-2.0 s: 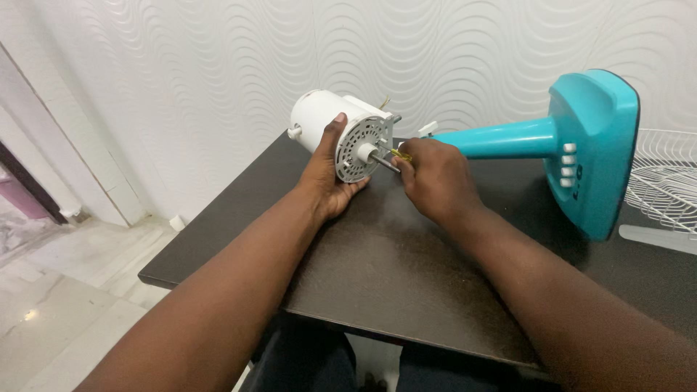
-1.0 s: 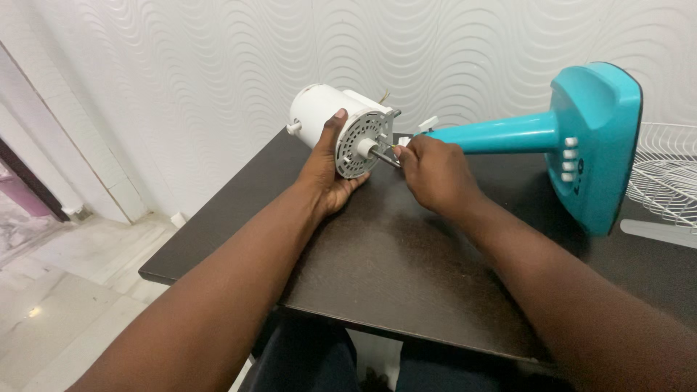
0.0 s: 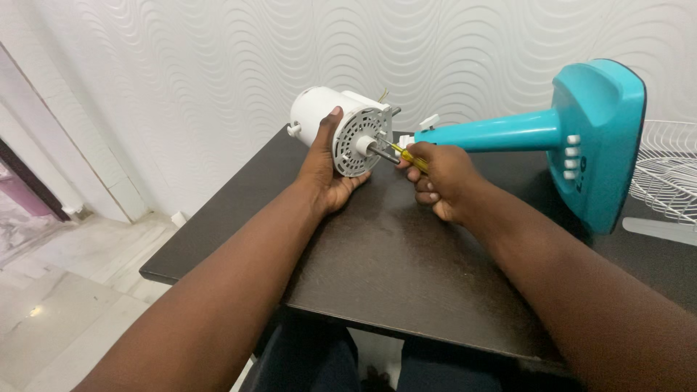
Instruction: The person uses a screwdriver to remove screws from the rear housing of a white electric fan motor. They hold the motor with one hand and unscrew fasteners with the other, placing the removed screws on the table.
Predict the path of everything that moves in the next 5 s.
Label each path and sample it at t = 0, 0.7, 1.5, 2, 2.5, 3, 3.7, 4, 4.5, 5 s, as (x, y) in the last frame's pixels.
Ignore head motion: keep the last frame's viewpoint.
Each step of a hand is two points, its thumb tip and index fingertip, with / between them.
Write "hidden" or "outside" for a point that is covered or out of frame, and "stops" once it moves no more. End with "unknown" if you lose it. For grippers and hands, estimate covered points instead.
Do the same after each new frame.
right hand: (413, 149)/(406, 165) (401, 148)/(409, 147) (405, 142)/(409, 132) (404, 142)/(418, 119) (401, 144)/(414, 120) (405, 156)/(412, 113) (411, 142)/(410, 134) (403, 159)/(414, 120) (407, 145)/(421, 119) (408, 143)/(416, 118)

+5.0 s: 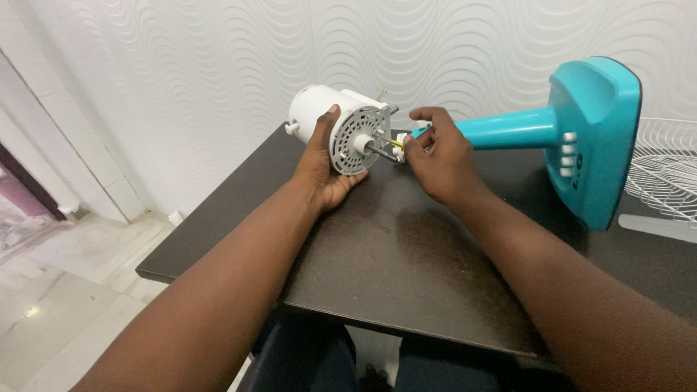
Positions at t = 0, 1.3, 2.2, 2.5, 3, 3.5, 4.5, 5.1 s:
white fan motor: (338, 127) (340, 128) (357, 122) (360, 122) (361, 122) (361, 123) (362, 130) (354, 131)
yellow-handled screwdriver: (399, 144) (398, 150) (420, 139) stops
left hand: (333, 108)/(354, 133) (335, 110)/(354, 134) (348, 113)/(368, 135) (351, 113)/(374, 131) (354, 114)/(372, 139) (354, 115)/(371, 139) (351, 109)/(377, 133) (326, 99)/(366, 126)
right hand: (406, 142)/(414, 116) (397, 157)/(400, 124) (398, 141)/(405, 150) (400, 146)/(404, 151) (401, 145)/(400, 152) (404, 143)/(404, 151) (398, 143)/(404, 151) (395, 151)/(404, 139)

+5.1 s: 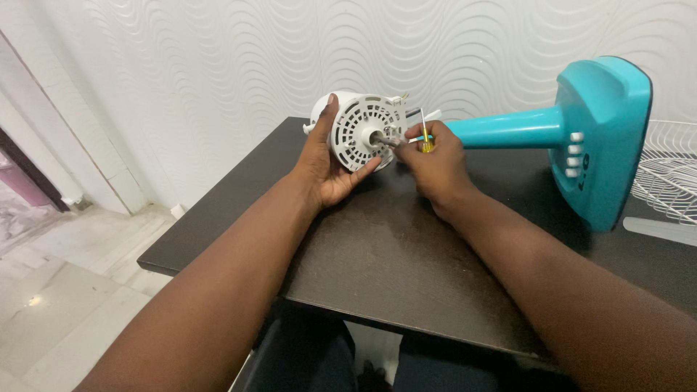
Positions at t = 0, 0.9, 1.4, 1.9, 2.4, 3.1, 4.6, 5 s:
yellow-handled screwdriver: (426, 135) (411, 128) (406, 123) (408, 125) (408, 125) (409, 123) (399, 128) (403, 127)
left hand: (330, 95)/(369, 124) (348, 104)/(366, 127) (358, 106)/(381, 126) (341, 100)/(382, 129) (345, 103)/(382, 127) (343, 103)/(381, 127) (352, 106)/(387, 131) (354, 106)/(384, 132)
right hand: (398, 149)/(407, 138) (396, 143)/(400, 137) (398, 140)/(405, 125) (396, 145)/(401, 126) (394, 145)/(403, 122) (394, 145)/(408, 124) (393, 158)/(407, 122) (394, 156)/(412, 126)

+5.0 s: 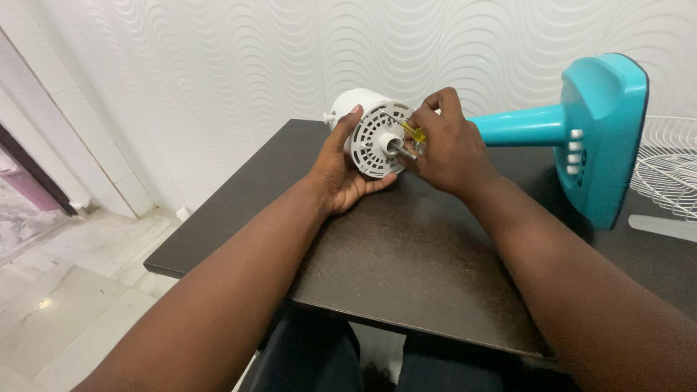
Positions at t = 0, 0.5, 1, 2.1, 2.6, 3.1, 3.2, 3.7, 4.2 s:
white fan motor: (371, 131) (369, 129) (370, 128) (362, 127) (349, 126) stops
left hand: (357, 107)/(387, 132) (354, 106)/(386, 130) (355, 106)/(386, 131) (347, 107)/(377, 127) (333, 104)/(361, 123) stops
right hand: (397, 156)/(415, 126) (402, 151)/(412, 127) (398, 153)/(408, 131) (401, 145)/(417, 127) (406, 149)/(413, 140) (409, 140)/(412, 137) (408, 140)/(410, 137) (407, 148)/(412, 133) (410, 156)/(412, 137)

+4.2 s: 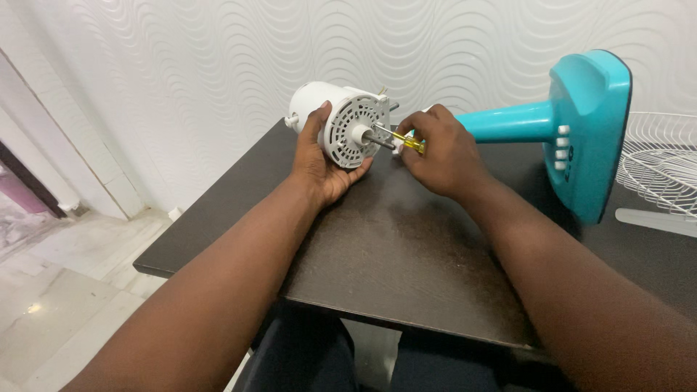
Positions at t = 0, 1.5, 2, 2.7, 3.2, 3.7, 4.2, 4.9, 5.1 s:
white fan motor: (339, 122) (358, 121) (359, 121) (343, 122) (334, 120) stops
left hand: (324, 104)/(351, 121) (346, 106)/(369, 127) (349, 107)/(373, 128) (327, 104)/(353, 125) (324, 101)/(339, 129) (323, 102)/(333, 129) (324, 103)/(332, 131) (325, 103)/(335, 127) (326, 103)/(331, 131)
right hand: (403, 153)/(404, 134) (388, 151)/(399, 125) (394, 153)/(403, 125) (400, 152)/(410, 129) (396, 149)/(404, 136) (390, 137)/(391, 132) (391, 130)/(395, 132) (385, 139)/(398, 105) (388, 132)/(392, 107)

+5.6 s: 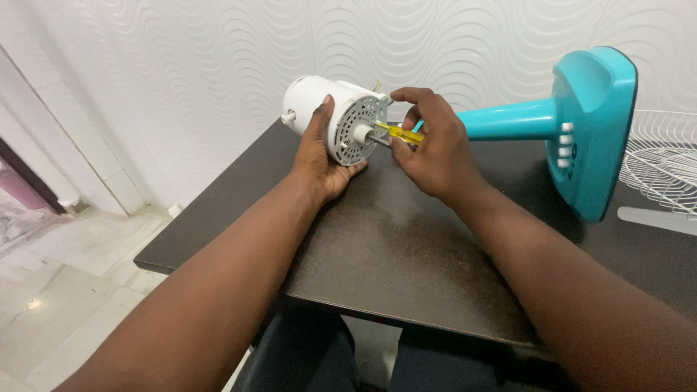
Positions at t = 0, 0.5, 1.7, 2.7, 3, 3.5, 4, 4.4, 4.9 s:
white fan motor: (333, 118) (334, 118) (334, 117) (335, 118) (335, 118) (331, 119) (346, 116) (358, 115) (360, 114)
yellow-handled screwdriver: (395, 131) (396, 130) (396, 131) (398, 134) (397, 130) (398, 125) (415, 122) (401, 121) (398, 122)
left hand: (326, 100)/(339, 125) (326, 99)/(338, 127) (325, 99)/(340, 124) (327, 102)/(341, 124) (325, 100)/(339, 125) (311, 98)/(343, 114) (327, 97)/(355, 115) (337, 98)/(368, 118) (342, 98)/(370, 118)
right hand: (394, 141)/(397, 98) (393, 139)/(399, 101) (394, 140)/(402, 98) (384, 132)/(398, 99) (389, 140)/(397, 99) (406, 130)/(405, 131) (395, 136)/(401, 125) (389, 142)/(398, 125) (391, 146)/(402, 123)

